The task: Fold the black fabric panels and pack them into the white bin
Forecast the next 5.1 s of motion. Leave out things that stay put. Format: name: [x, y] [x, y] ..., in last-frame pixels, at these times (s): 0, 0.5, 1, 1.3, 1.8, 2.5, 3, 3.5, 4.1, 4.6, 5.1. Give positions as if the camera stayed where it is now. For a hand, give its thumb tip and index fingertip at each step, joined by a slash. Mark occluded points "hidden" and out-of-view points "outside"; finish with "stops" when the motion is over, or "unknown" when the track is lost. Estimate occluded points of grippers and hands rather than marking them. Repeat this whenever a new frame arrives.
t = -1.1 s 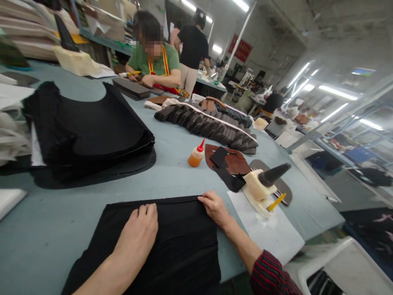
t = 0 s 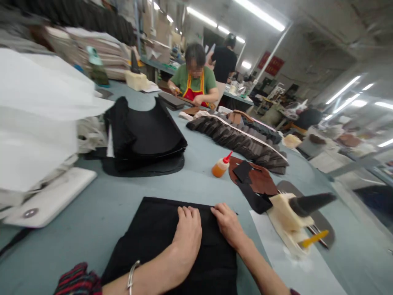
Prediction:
black fabric panel: [175, 244] [179, 243] [181, 246] [181, 245] [181, 247] [180, 247] [182, 243] [181, 247] [180, 248] [181, 251] [181, 254]
left hand: [193, 222]/[198, 208] [174, 219]/[173, 203] [159, 215]/[179, 201] [164, 213]/[176, 199] [175, 219]/[190, 206] [176, 218]/[188, 206] [177, 217]/[190, 206] [178, 217]/[191, 206] [167, 209]/[169, 206] [183, 207]/[179, 211] [191, 213]/[191, 217]
right hand: [215, 213]/[209, 209] [218, 216]/[210, 210] [220, 218]/[211, 207] [217, 213]/[213, 207] [212, 211]/[206, 209] [216, 217]/[210, 210] [228, 210]/[220, 207] [205, 217]/[200, 210] [214, 213]/[209, 212] [197, 209]/[194, 208] [202, 214]/[199, 216]

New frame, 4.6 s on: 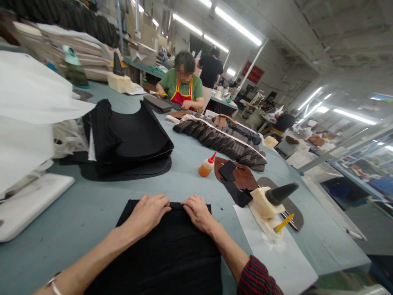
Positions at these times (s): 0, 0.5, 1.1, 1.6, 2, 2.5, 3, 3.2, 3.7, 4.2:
black fabric panel: [169, 247] [170, 249] [160, 268] [157, 250] [156, 247] [156, 247] [154, 251] [154, 251] [155, 248] [154, 247]
left hand: [170, 206]/[167, 211] [179, 210]/[179, 215] [144, 229]/[136, 238] [127, 213]/[129, 215] [137, 217]/[134, 214] [129, 202]/[132, 202] [124, 208]/[132, 203] [116, 212]/[127, 205] [126, 213]/[124, 217] [141, 210]/[136, 194]
right hand: [185, 207]/[181, 206] [189, 211]/[187, 214] [199, 229]/[191, 228] [154, 227]/[154, 226] [151, 215]/[153, 211] [158, 204]/[152, 204] [158, 205]/[149, 204] [157, 208]/[144, 201] [157, 204]/[152, 202] [156, 202]/[156, 203]

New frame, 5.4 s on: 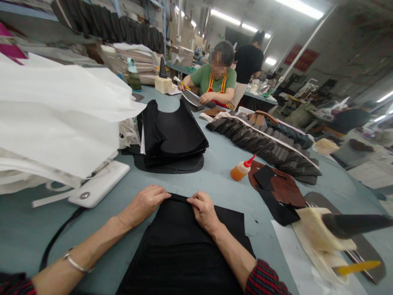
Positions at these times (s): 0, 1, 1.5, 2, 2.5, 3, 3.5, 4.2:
black fabric panel: [187, 246] [191, 249] [200, 252] [201, 246] [195, 243] [200, 247] stops
left hand: [165, 198]/[171, 197] [168, 213]/[178, 201] [183, 213]/[193, 204] [206, 218]/[212, 210] [224, 222]/[231, 216] [211, 220]/[212, 213] [185, 213]/[190, 204] [192, 219]/[208, 210]
right hand: [193, 201]/[187, 201] [204, 205]/[197, 205] [243, 218]/[237, 217] [243, 222]/[237, 218] [244, 226]/[240, 220] [236, 221]/[228, 215] [235, 223]/[230, 218] [223, 223]/[215, 214]

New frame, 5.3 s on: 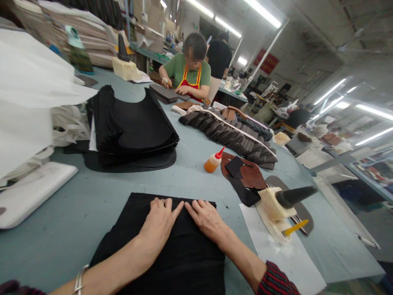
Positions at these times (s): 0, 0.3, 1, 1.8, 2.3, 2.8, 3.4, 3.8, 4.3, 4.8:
black fabric panel: [169, 244] [169, 245] [169, 248] [164, 248] [159, 243] [153, 243] [154, 241] stops
left hand: [167, 213]/[182, 201] [161, 213]/[174, 200] [150, 207]/[146, 204] [127, 245]/[116, 231] [127, 207]/[130, 209] [141, 205]/[138, 198] [137, 216]/[136, 214] [138, 230]/[145, 233] [137, 237]/[148, 238] [137, 200]/[137, 187]
right hand: [194, 213]/[186, 203] [196, 213]/[189, 203] [216, 213]/[208, 205] [218, 200]/[212, 198] [151, 214]/[151, 213] [160, 203]/[159, 205] [161, 207]/[156, 201] [164, 217]/[158, 210] [164, 221]/[160, 215] [161, 202]/[160, 191]

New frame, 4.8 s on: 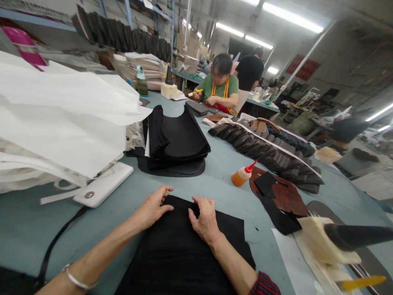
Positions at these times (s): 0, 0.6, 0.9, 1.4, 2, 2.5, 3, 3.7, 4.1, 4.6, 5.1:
black fabric panel: [187, 247] [187, 251] [187, 251] [187, 252] [199, 257] [201, 250] [196, 250] [198, 249] [198, 252] [197, 256] [193, 255]
left hand: [173, 204]/[173, 191] [165, 202]/[171, 201] [164, 204]/[172, 201] [166, 211]/[177, 200] [177, 216]/[187, 207] [195, 221]/[205, 212] [222, 226]/[225, 221] [213, 226]/[219, 219] [198, 220]/[202, 214] [192, 214]/[194, 209] [172, 228]/[166, 234]
right hand: [192, 209]/[192, 199] [195, 206]/[188, 205] [194, 207]/[186, 205] [192, 210]/[183, 201] [238, 222]/[231, 221] [245, 228]/[237, 223] [240, 230]/[237, 226] [234, 226]/[226, 219] [242, 232]/[236, 223] [249, 227]/[239, 226] [210, 224]/[216, 210]

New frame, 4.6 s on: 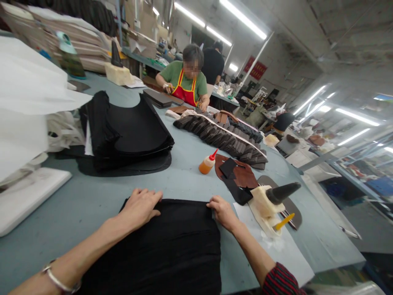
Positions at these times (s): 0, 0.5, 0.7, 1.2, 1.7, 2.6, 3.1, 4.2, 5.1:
black fabric panel: [166, 246] [160, 245] [157, 242] [154, 242] [154, 246] [157, 247] [166, 246] [163, 244] [160, 243]
left hand: [158, 209]/[160, 203] [133, 227]/[127, 236] [127, 209]/[127, 203] [128, 198]/[132, 199] [123, 205]/[133, 201] [134, 212]/[148, 200] [164, 212]/[174, 203] [171, 220]/[182, 212] [126, 207]/[124, 201]
right hand: [214, 206]/[206, 208] [179, 213]/[183, 199] [154, 215]/[159, 203] [157, 201]/[151, 201] [159, 201]/[149, 202] [182, 203]/[175, 205] [212, 207]/[206, 207] [182, 210]/[178, 207] [211, 203]/[208, 203]

